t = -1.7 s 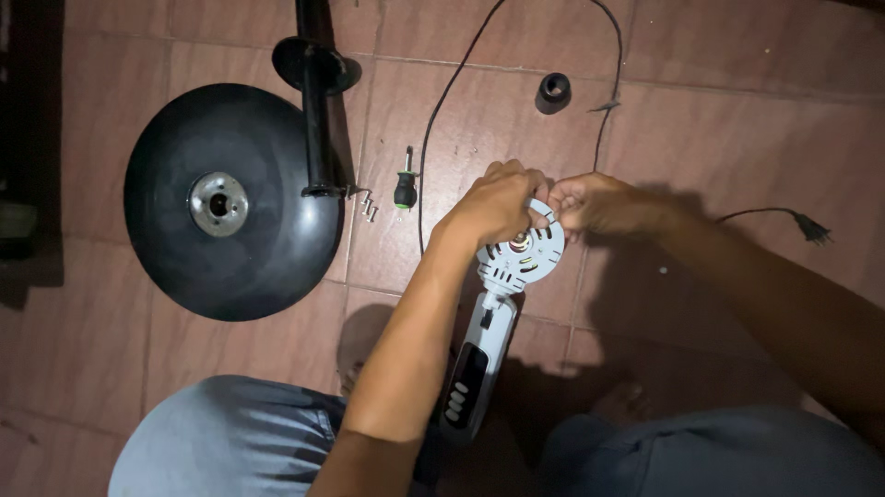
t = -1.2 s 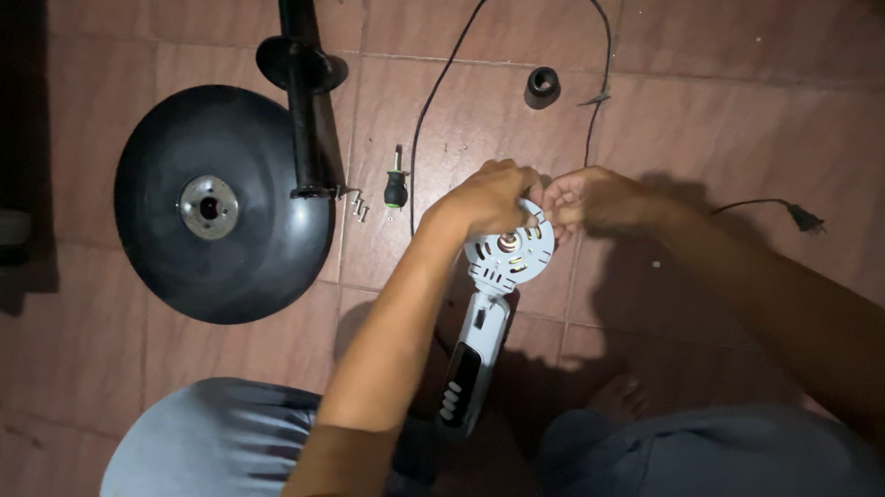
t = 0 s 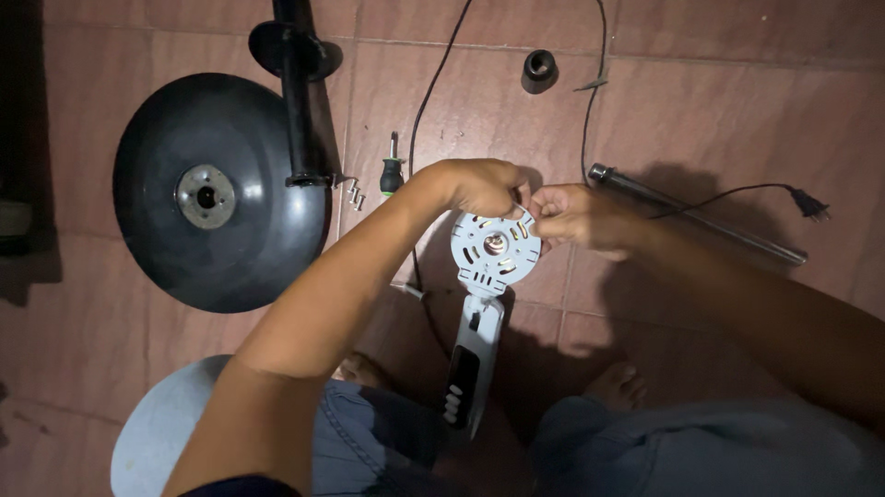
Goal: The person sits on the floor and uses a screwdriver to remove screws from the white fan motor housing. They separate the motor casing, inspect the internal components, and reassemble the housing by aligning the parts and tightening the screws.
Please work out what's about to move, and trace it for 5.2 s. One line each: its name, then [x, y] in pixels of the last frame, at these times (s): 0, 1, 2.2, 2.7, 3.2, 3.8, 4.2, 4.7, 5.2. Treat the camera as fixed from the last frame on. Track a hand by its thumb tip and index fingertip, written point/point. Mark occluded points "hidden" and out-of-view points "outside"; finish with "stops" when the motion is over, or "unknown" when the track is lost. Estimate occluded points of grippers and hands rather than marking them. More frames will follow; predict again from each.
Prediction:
left hand: [515, 218]/[524, 208] [510, 216]/[536, 205] [530, 223]/[510, 191] [524, 225]/[531, 201] [533, 227]/[533, 209] [544, 233]/[541, 213] [540, 233]/[542, 214] [542, 238]/[546, 221] [561, 236]/[541, 219]
right hand: [534, 233]/[528, 227] [541, 231]/[534, 222] [547, 221]/[540, 219] [542, 211]/[537, 218] [540, 223]/[535, 227] [551, 224]/[543, 230] [550, 228]/[548, 234] [554, 227]/[545, 232] [558, 230]/[550, 236]

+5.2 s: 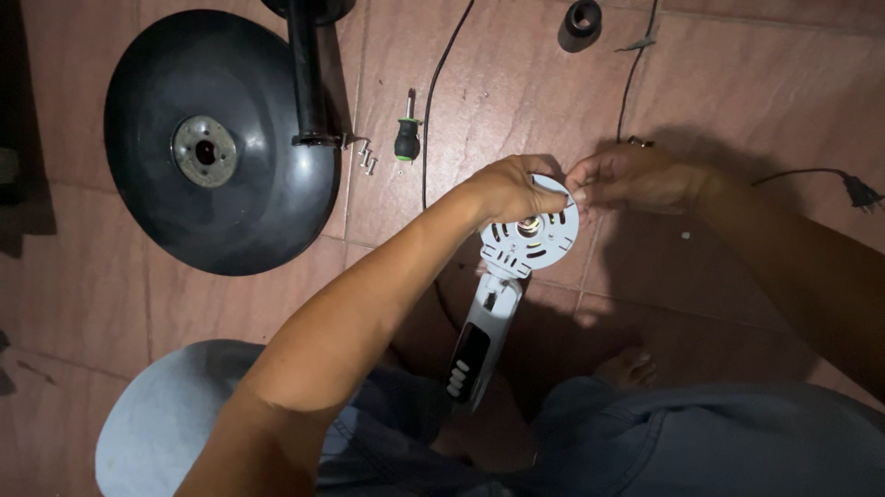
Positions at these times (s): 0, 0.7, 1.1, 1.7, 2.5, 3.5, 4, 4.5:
white fan motor housing with control column: [503, 273] [506, 272] [506, 274] [504, 275] [502, 272] [527, 263] [518, 261] [517, 260]
stubby black and green screwdriver: [408, 134] [408, 134] [408, 134] [408, 134] [408, 134] [408, 134] [405, 129] [520, 116]
left hand: [584, 203]/[560, 183] [579, 209]/[565, 185] [577, 209]/[561, 180] [574, 213]/[563, 179] [553, 199]/[555, 181] [398, 156]/[393, 165] [432, 141]/[409, 141] [554, 135]/[559, 108]
right hand: [578, 195]/[568, 202] [580, 198]/[570, 204] [580, 197]/[571, 206] [576, 206]/[572, 211] [572, 199]/[565, 201] [576, 184]/[561, 165] [568, 183]/[559, 167] [567, 183]/[552, 137]

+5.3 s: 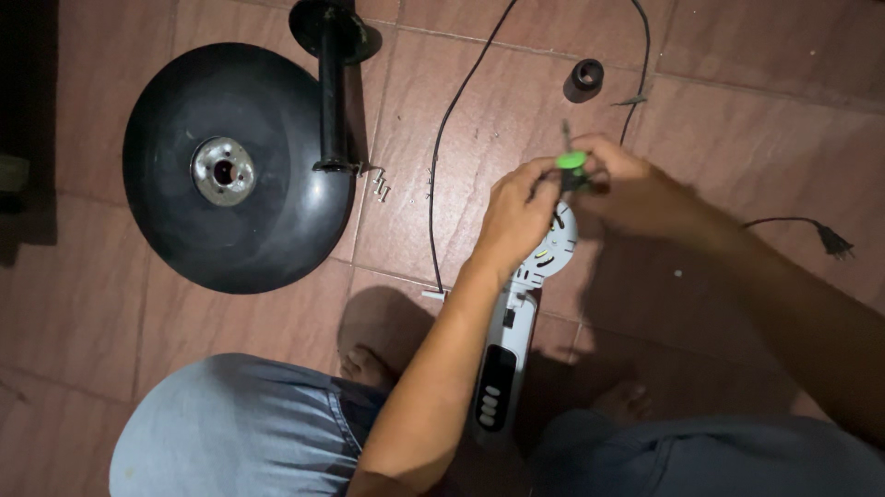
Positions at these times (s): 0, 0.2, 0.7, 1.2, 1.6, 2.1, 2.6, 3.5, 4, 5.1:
stubby black and green screwdriver: [571, 167] [601, 165] [583, 221] [585, 222] [589, 217] [586, 222] [592, 211] [599, 196] hidden hidden
left hand: [557, 183]/[564, 163] [535, 209]/[560, 182] [541, 210]/[548, 198] [546, 203]/[554, 192] [541, 190]/[545, 190] [547, 192]/[548, 192] [544, 191]/[544, 189] [545, 189]/[545, 191] [547, 188]/[544, 191] [520, 177]/[527, 175]
right hand: [573, 198]/[567, 153] [596, 199]/[593, 174] [585, 223]/[589, 228] [597, 224]/[601, 221] [603, 219]/[599, 216] [587, 234]/[601, 233] [585, 259]/[587, 255] [597, 190]/[596, 187] [558, 230]/[564, 232] [556, 211]/[570, 198]

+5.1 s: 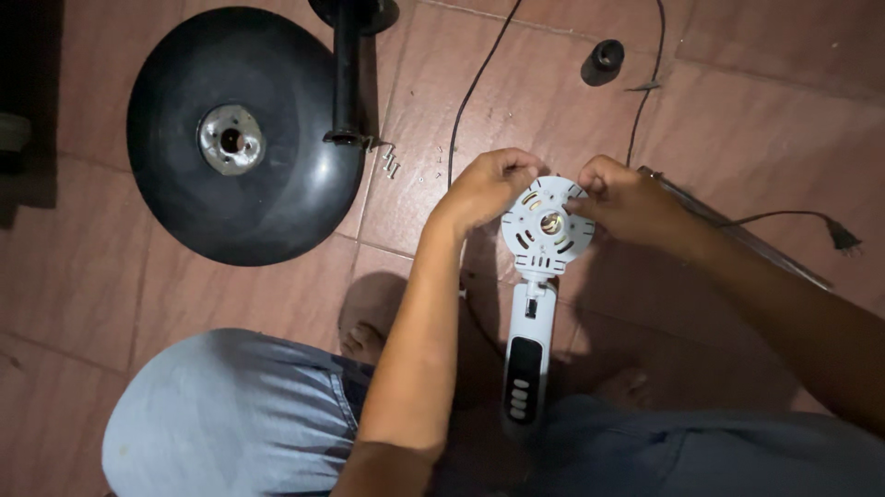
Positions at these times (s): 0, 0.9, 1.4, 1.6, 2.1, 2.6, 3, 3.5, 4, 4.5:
left hand: [537, 171]/[543, 170] [552, 195]/[532, 181] [556, 191]/[536, 181] [552, 178]/[538, 177] [545, 172]/[536, 169] [532, 169]/[529, 164] [541, 168]/[546, 166] [544, 174]/[554, 167] stops
right hand: [570, 208]/[584, 196] [585, 197]/[576, 177] [575, 200]/[568, 182] [577, 196]/[570, 181] [573, 193]/[568, 167] [565, 194]/[559, 168] [576, 197]/[566, 169] [573, 202]/[560, 178] [568, 201]/[565, 174] [569, 200]/[566, 170]

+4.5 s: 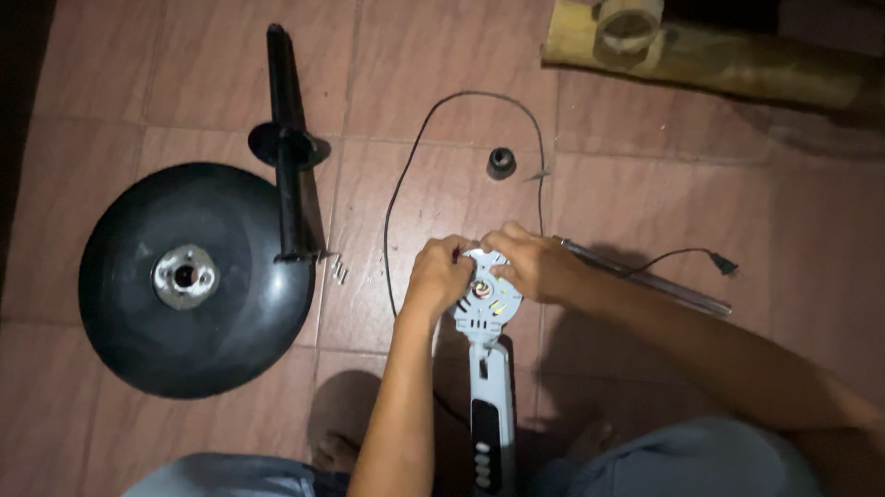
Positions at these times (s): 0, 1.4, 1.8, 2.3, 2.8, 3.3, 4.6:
white fan motor housing with control column: [481, 337] [488, 325] [476, 299] [486, 276] [479, 276] [485, 283] [487, 285]
stubby black and green screwdriver: hidden [545, 293] [545, 293] [545, 293] [545, 293] [545, 293] [492, 304]
left hand: [467, 257]/[473, 248] [497, 352]/[507, 332] [478, 303]/[495, 302] [474, 267]/[496, 266] [463, 269]/[484, 261] [473, 280]/[487, 277] [488, 302]/[488, 281]
right hand: [495, 274]/[488, 249] [507, 244]/[515, 242] [507, 249]/[499, 236] [509, 306]/[512, 310] [507, 315]/[504, 294] [516, 321]/[511, 302] [524, 303]/[493, 273]

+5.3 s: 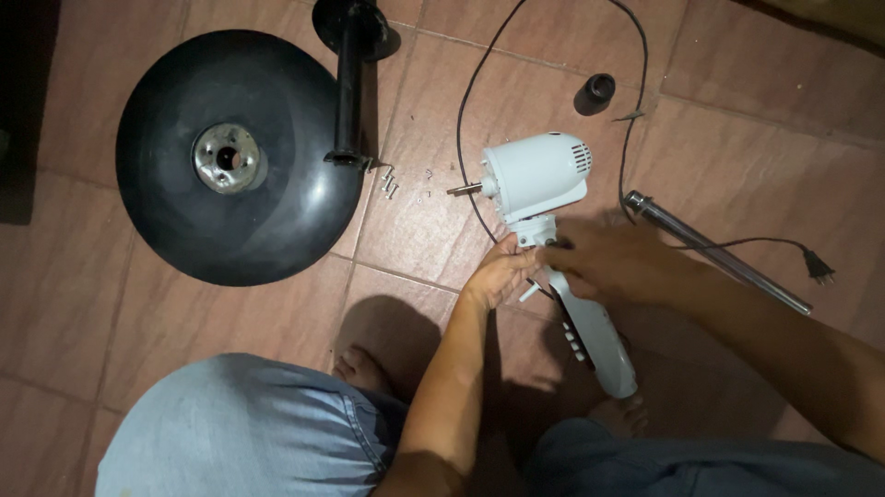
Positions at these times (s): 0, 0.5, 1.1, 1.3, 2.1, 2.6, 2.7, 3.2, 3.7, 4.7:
white fan motor housing with control column: [536, 235] [536, 234] [546, 234] [546, 234] [543, 233] [540, 236] [539, 235] [540, 234] [536, 238] [562, 233]
stubby black and green screwdriver: [561, 244] [565, 243] [631, 220] [626, 221] [612, 231] [611, 235] [609, 238] [607, 253] stops
left hand: [539, 251]/[541, 231] [534, 248]/[536, 236] [490, 224]/[501, 227] [473, 197]/[485, 201] [515, 189]/[496, 176] [499, 183]/[489, 181] [503, 183]/[487, 179] [501, 176]/[488, 177] [467, 173]/[448, 173] [539, 170]/[527, 172]
right hand: [567, 285]/[542, 258] [567, 260]/[566, 237] [626, 232]/[630, 212] [621, 219]/[617, 221] [610, 251]/[612, 234] [619, 249]/[614, 234] [622, 249]/[616, 235] [609, 257]/[605, 250] [599, 201]/[599, 194] [581, 183]/[563, 194]

